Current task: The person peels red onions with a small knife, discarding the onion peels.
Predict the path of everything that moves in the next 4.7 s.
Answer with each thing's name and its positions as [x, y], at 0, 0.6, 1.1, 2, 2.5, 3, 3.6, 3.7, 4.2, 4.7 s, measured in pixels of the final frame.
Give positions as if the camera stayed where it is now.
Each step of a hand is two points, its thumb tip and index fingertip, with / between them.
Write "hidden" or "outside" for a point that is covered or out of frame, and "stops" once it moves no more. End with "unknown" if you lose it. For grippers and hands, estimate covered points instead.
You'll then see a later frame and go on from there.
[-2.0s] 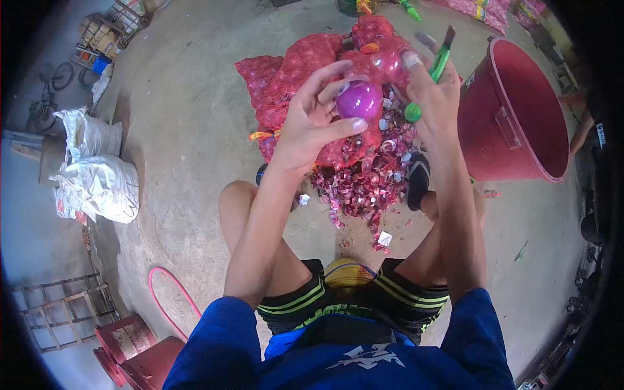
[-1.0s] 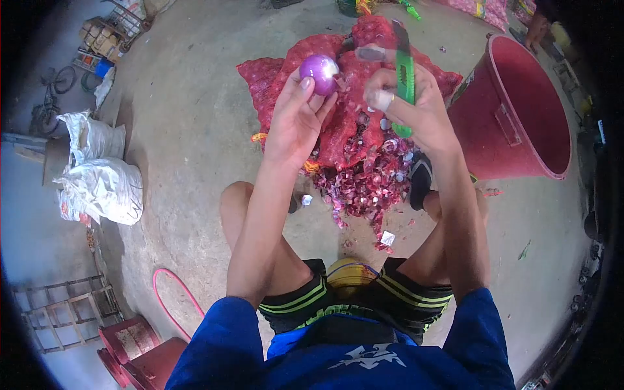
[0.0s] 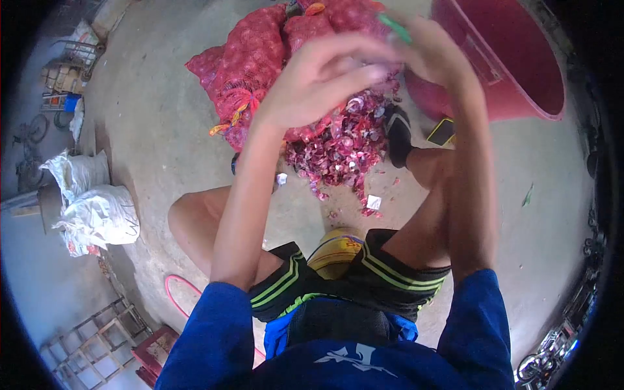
small green-handled knife: [394, 26] [392, 38] [378, 33] [268, 72] [255, 59] [301, 16] [234, 104] [232, 104] [231, 103] [212, 112]
red onion: hidden hidden [318, 88] [218, 90] [214, 88] [225, 84] [211, 93] [214, 94] [210, 102] [199, 100]
left hand: [383, 75]/[395, 57] [321, 93]/[314, 82] [326, 93]/[318, 88] [236, 115]/[207, 66] [200, 90]/[204, 67] [184, 84]/[213, 64] [168, 90]/[208, 68] [171, 88]/[210, 68] [173, 90]/[204, 80] [166, 95]/[187, 85]
right hand: [395, 37]/[386, 17] [402, 47]/[389, 20] [386, 48]/[375, 25] [241, 102]/[244, 52] [227, 97]/[232, 35] [262, 44]/[263, 7] [243, 113]/[225, 67] [243, 113]/[224, 65] [245, 113]/[224, 68] [223, 120]/[213, 71]

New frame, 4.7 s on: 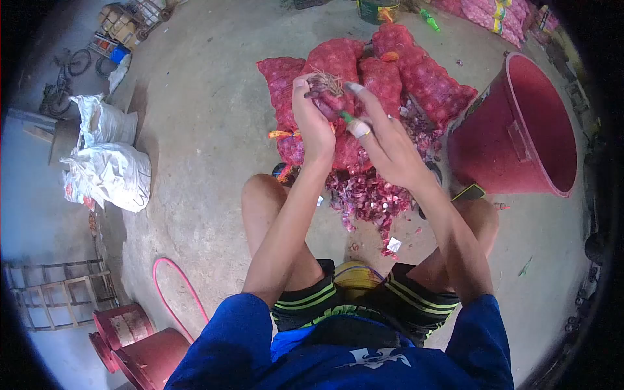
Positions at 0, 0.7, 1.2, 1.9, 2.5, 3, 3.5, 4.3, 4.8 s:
small green-handled knife: [345, 116] [355, 113] [350, 115] [364, 87] [368, 92] [355, 107] [365, 113] [370, 113] [376, 92]
red onion: [326, 99] [333, 106] [325, 110] [305, 98] [312, 99] [331, 97] [336, 102] [340, 106] [348, 114]
left hand: [296, 80]/[320, 82] [305, 84]/[329, 88] [309, 82]/[326, 87] [272, 80]/[292, 74] [281, 80]/[306, 77] [302, 71]/[333, 76] [309, 76]/[332, 78] [317, 76]/[342, 77] [327, 85]/[348, 88]
right hand: [355, 127]/[358, 84] [362, 125]/[363, 81] [358, 127]/[347, 84] [365, 98]/[357, 74] [375, 105]/[368, 82] [368, 117]/[356, 76] [370, 123]/[360, 81] [375, 124]/[361, 85] [381, 101]/[368, 73]

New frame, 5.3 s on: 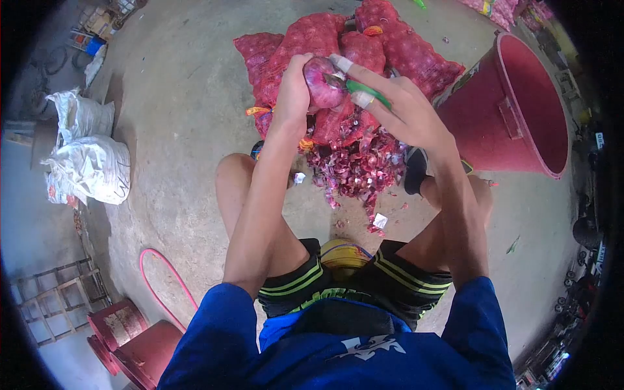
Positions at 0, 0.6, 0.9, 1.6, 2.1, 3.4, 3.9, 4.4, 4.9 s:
small green-handled knife: [355, 87] [380, 58] [378, 59] [357, 62] [357, 71] [381, 82] [388, 71] [391, 59] [368, 75]
red onion: [324, 83] [332, 80] [327, 60] [324, 51] [321, 58] [329, 49] [317, 42] [318, 42] [330, 58]
left hand: [305, 54]/[324, 59] [308, 53]/[334, 55] [302, 45]/[333, 50] [309, 51]/[327, 48] [349, 69]/[326, 38] [317, 54]/[311, 31] [318, 52]/[310, 28] [331, 63]/[309, 24] [348, 86]/[319, 34]
right hand: [363, 97]/[344, 63] [386, 62]/[377, 44] [382, 68]/[382, 46] [360, 71]/[357, 33] [357, 84]/[355, 32] [375, 62]/[358, 34] [385, 49]/[367, 24] [394, 60]/[390, 36] [381, 84]/[363, 41]

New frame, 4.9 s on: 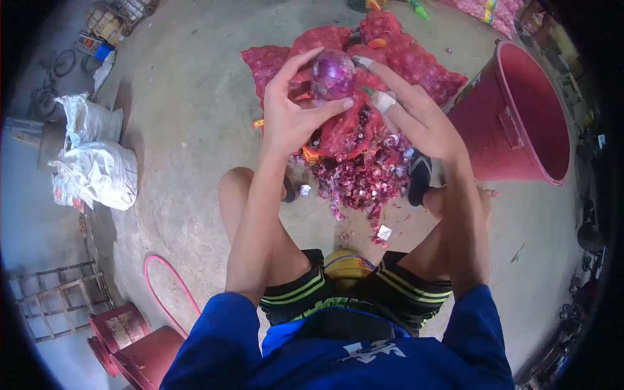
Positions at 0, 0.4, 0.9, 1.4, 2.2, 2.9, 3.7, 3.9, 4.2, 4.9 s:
small green-handled knife: [369, 92] [379, 92] [403, 83] [363, 92] [361, 86] [359, 81] [356, 86] [359, 89] [367, 84] [382, 86]
left hand: [350, 102]/[323, 52] [344, 96]/[335, 63] [328, 82]/[327, 58] [350, 96]/[316, 54] [350, 100]/[338, 56] [332, 87]/[313, 63] [348, 92]/[308, 56] [350, 94]/[311, 58] [351, 92]/[312, 55] [358, 92]/[313, 59]
right hand: [381, 100]/[365, 59] [388, 99]/[372, 65] [408, 93]/[392, 57] [367, 102]/[355, 61] [384, 66]/[376, 43] [365, 90]/[359, 59] [358, 97]/[350, 57] [361, 102]/[349, 60] [361, 95]/[352, 58] [368, 86]/[360, 57]

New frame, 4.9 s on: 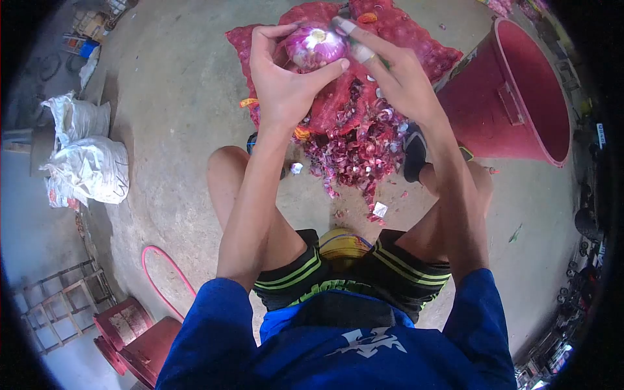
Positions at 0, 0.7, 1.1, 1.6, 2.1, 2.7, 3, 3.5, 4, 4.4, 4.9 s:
small green-handled knife: [371, 54] [341, 51] [345, 43] [348, 36] [346, 44] [344, 56] [332, 61] [337, 41] [347, 55] [355, 67] [361, 67]
red onion: [315, 48] [301, 47] [305, 45] [309, 38] [310, 54] [310, 55] [304, 55] [314, 48] [318, 51] [313, 58] [319, 57]
left hand: [345, 60]/[294, 28] [331, 57]/[293, 22] [332, 56]/[293, 19] [275, 37]/[309, 29] [292, 41]/[305, 33] [288, 34]/[311, 31] [275, 40]/[305, 33] [284, 33]/[307, 25] [298, 39]/[315, 35] [342, 77]/[317, 33] [351, 83]/[306, 22]
right hand: [356, 53]/[346, 24] [346, 63]/[336, 27] [348, 56]/[340, 27] [357, 41]/[348, 31] [371, 41]/[369, 20] [350, 66]/[343, 27] [339, 75]/[326, 31] [345, 45]/[336, 24] [374, 34]/[370, 22] [365, 78]/[344, 37] [365, 77]/[344, 42]

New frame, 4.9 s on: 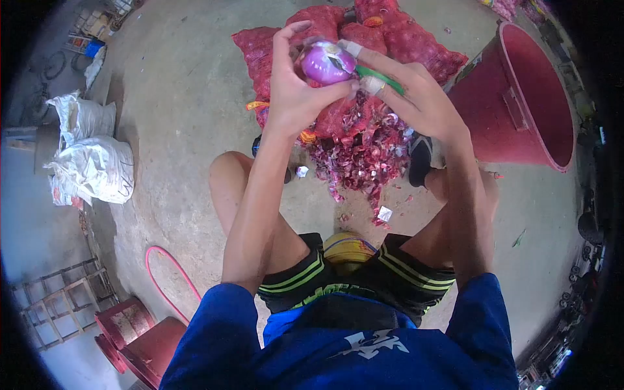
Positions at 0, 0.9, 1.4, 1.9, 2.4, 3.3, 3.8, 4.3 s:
small green-handled knife: [369, 73] [356, 59] [350, 51] [356, 52] [363, 54] [355, 52] [349, 59] [345, 66]
red onion: [328, 62] [313, 45] [326, 51] [323, 57] [333, 66] [320, 59] [326, 59] [310, 60]
left hand: [358, 89]/[314, 27] [308, 53]/[302, 36] [317, 48]/[319, 41] [288, 46]/[325, 45] [321, 59]/[336, 51] [338, 63]/[323, 36] [351, 84]/[324, 30] [333, 76]/[303, 35]
right hand: [373, 84]/[352, 48] [371, 55]/[366, 49] [357, 62]/[346, 30] [376, 51]/[367, 32] [367, 66]/[351, 26] [362, 64]/[346, 32] [372, 52]/[368, 42] [348, 76]/[335, 41]

